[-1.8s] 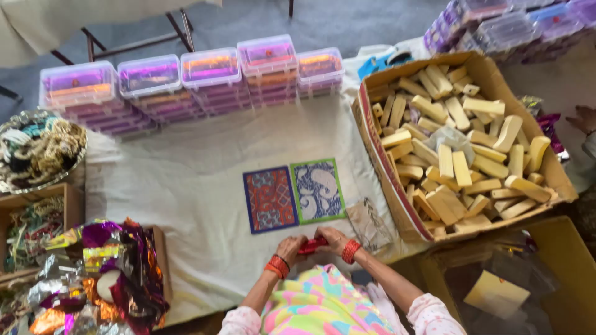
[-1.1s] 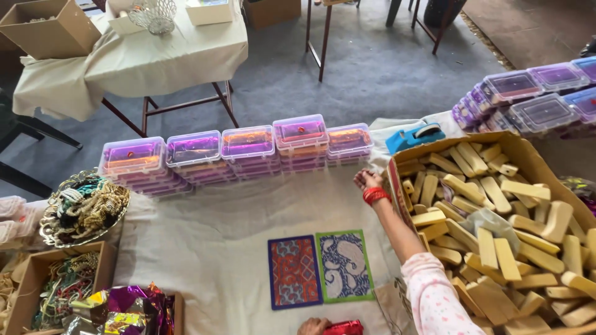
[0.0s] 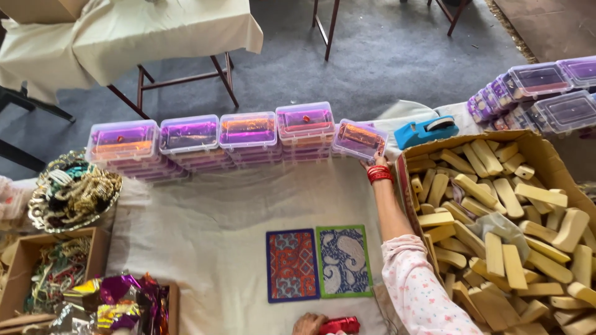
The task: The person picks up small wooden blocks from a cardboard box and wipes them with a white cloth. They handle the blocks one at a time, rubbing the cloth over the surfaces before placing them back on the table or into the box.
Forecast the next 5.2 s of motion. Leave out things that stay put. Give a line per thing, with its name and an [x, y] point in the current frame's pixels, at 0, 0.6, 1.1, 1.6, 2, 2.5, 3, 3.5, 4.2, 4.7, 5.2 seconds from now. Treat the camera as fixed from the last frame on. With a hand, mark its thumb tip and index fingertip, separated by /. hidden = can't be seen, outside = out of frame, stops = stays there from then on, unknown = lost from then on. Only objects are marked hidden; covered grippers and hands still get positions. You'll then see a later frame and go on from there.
clear plastic lidded box: [359, 140] [344, 255] [340, 283] [341, 290] [343, 298] [342, 301] [344, 300] [342, 296] [345, 285] [347, 282] [342, 284]
red foil-wrapped block: [339, 326] outside outside outside [349, 327] [341, 302] [336, 318] [334, 318] [343, 301] stops
left hand: [331, 327]/[328, 315] outside/[329, 334] outside outside outside/[335, 318] [338, 309]/[333, 295] [337, 317]/[335, 303] [342, 313]/[336, 298] [334, 303]/[334, 289] [328, 292]/[334, 283] [326, 290]/[330, 282]
right hand: [376, 150]/[380, 150] [366, 269]/[372, 266] [357, 313]/[362, 303] [365, 314]/[363, 312] [370, 292]/[370, 289] [360, 321]/[361, 315] [353, 324]/[344, 312] [350, 325]/[347, 315] [352, 307]/[348, 297] [349, 303]/[346, 281] [356, 313]/[351, 295]

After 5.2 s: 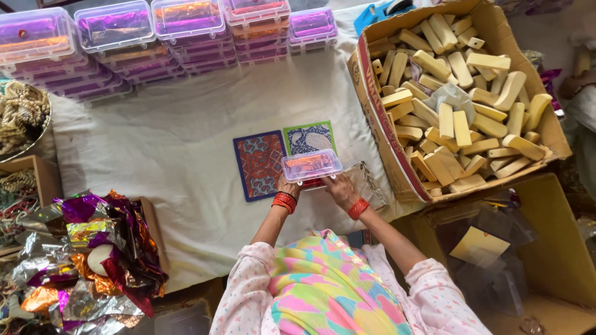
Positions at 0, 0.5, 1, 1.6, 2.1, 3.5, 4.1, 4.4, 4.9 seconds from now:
clear plastic lidded box: [311, 168] [316, 177] [319, 179] [318, 177] [312, 178] [323, 23] [319, 24] stops
red foil-wrapped block: [312, 181] [317, 186] [320, 186] [319, 184] [314, 184] [324, 30] [320, 30] stops
left hand: [297, 177]/[300, 170] [301, 220]/[299, 194] [303, 219]/[303, 194] [276, 209]/[262, 197] [293, 194]/[285, 190] [306, 174]/[293, 159] stops
right hand: [326, 190]/[320, 175] [334, 211]/[335, 192] [329, 201]/[334, 181] [332, 211]/[332, 204] [341, 184]/[337, 180] [349, 22]/[355, 25] [344, 23]/[346, 18] [345, 23]/[346, 18] [344, 27]/[350, 27]

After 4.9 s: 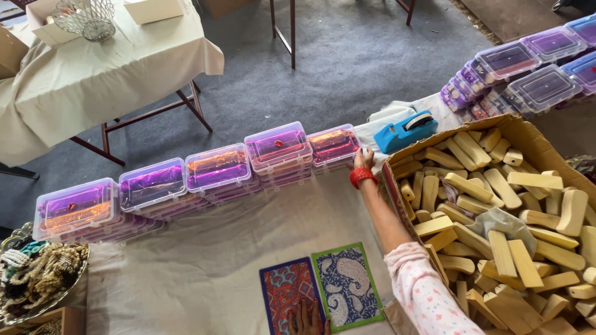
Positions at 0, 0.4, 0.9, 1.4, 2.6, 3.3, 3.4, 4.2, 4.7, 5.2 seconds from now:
small wooden block: hidden hidden hidden hidden [390, 328] [398, 299] [398, 299] [398, 299] [398, 299] [405, 298]
small wooden block: hidden hidden hidden hidden [385, 322] [352, 285] [352, 285] [352, 285] [346, 277] [375, 278]
small wooden block: hidden hidden hidden hidden [389, 330] [375, 296] [375, 296] [375, 296] [375, 296] [389, 286]
small wooden block: hidden hidden hidden hidden hidden hidden hidden [378, 325] [373, 255] [373, 255]
left hand: [328, 317]/[314, 298] [330, 322]/[315, 303] [329, 324]/[315, 304] outside outside outside outside outside outside outside
right hand: [358, 148]/[365, 146] [331, 219]/[332, 211] outside/[408, 334] outside/[532, 301] outside/[391, 312] outside/[488, 327] outside/[483, 328] outside/[381, 327] [340, 319]/[325, 302] [385, 317]/[383, 298]

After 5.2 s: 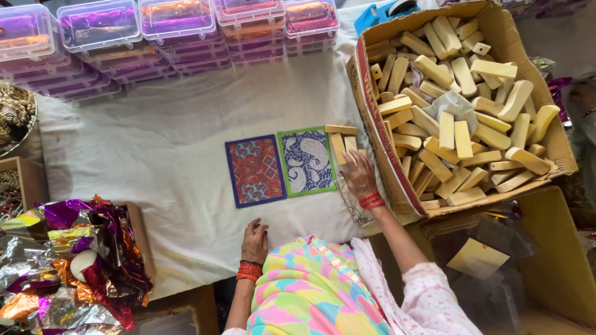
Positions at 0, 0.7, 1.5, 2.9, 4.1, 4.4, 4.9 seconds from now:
white patterned cloth: [355, 203] [359, 197] [275, 205] [293, 194] [296, 202] [275, 182] [276, 183]
small wooden block: [363, 158] [366, 165] [366, 165] [303, 174] [304, 162] [291, 208] [291, 208]
left hand: [264, 232]/[267, 226] [291, 223]/[292, 216] [259, 202]/[274, 193] [289, 194]/[308, 181] [286, 193]/[307, 179] [262, 181]/[284, 169] [261, 183]/[284, 172]
right hand: [343, 170]/[344, 153] [363, 199]/[368, 195] [343, 182]/[347, 175] [307, 186]/[308, 168] [307, 180]/[311, 156] [297, 223]/[300, 200] [298, 222]/[300, 200]

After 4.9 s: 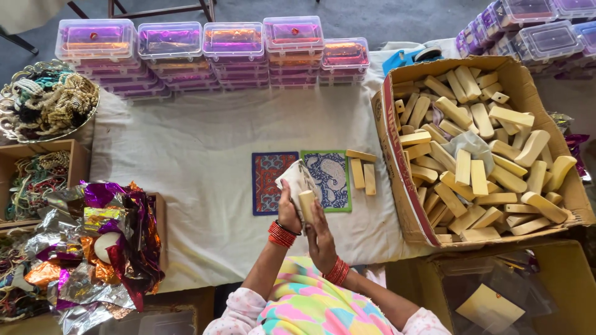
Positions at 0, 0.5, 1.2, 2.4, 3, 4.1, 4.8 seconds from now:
white patterned cloth: [297, 183] [309, 198] [301, 184] [304, 182] [317, 195] [321, 199] [313, 189]
small wooden block: [308, 207] [326, 182] [316, 196] [319, 206] [331, 180] [337, 174] [330, 182]
left hand: [284, 181]/[306, 175] [297, 187]/[318, 180] [291, 180]/[311, 173] [296, 180]/[314, 174] [310, 190]/[326, 184] [317, 195]/[332, 183] [307, 190]/[325, 181]
right hand: [313, 220]/[318, 199] [327, 199]/[331, 183] [316, 208]/[322, 187] [321, 218]/[328, 195] [338, 192]/[341, 173] [336, 194]/[341, 172] [333, 203]/[342, 178]

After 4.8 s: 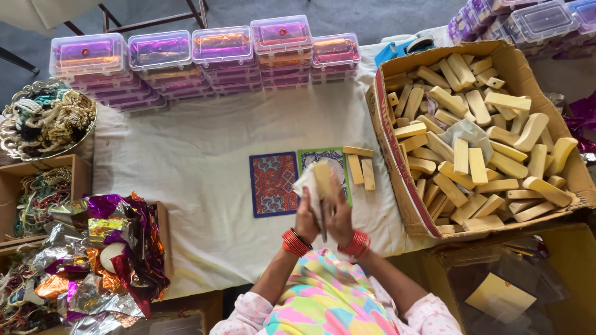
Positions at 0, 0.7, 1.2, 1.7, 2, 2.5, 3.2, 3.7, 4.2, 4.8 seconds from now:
white patterned cloth: [309, 188] [296, 178] [307, 185] [317, 197] [298, 180] [309, 198] [312, 190] [300, 184] [302, 188] [300, 182]
small wooden block: [323, 180] [311, 204] [323, 183] [332, 168] [313, 201] [336, 170] [326, 177] [316, 195] [313, 204] [311, 206]
left hand: [303, 189]/[320, 180] [288, 179]/[305, 170] [302, 187]/[320, 181] [312, 193]/[327, 184] [293, 183]/[309, 176] [295, 188]/[311, 178] [304, 187]/[321, 178] [292, 184]/[310, 176] [291, 186]/[312, 181] [288, 181]/[304, 171]
right hand: [328, 200]/[336, 175] [317, 217]/[320, 197] [326, 202]/[332, 180] [331, 189]/[338, 166] [316, 217]/[321, 196] [335, 182]/[346, 161] [328, 193]/[335, 170] [321, 211]/[327, 190] [320, 216]/[323, 195] [317, 222]/[320, 198]

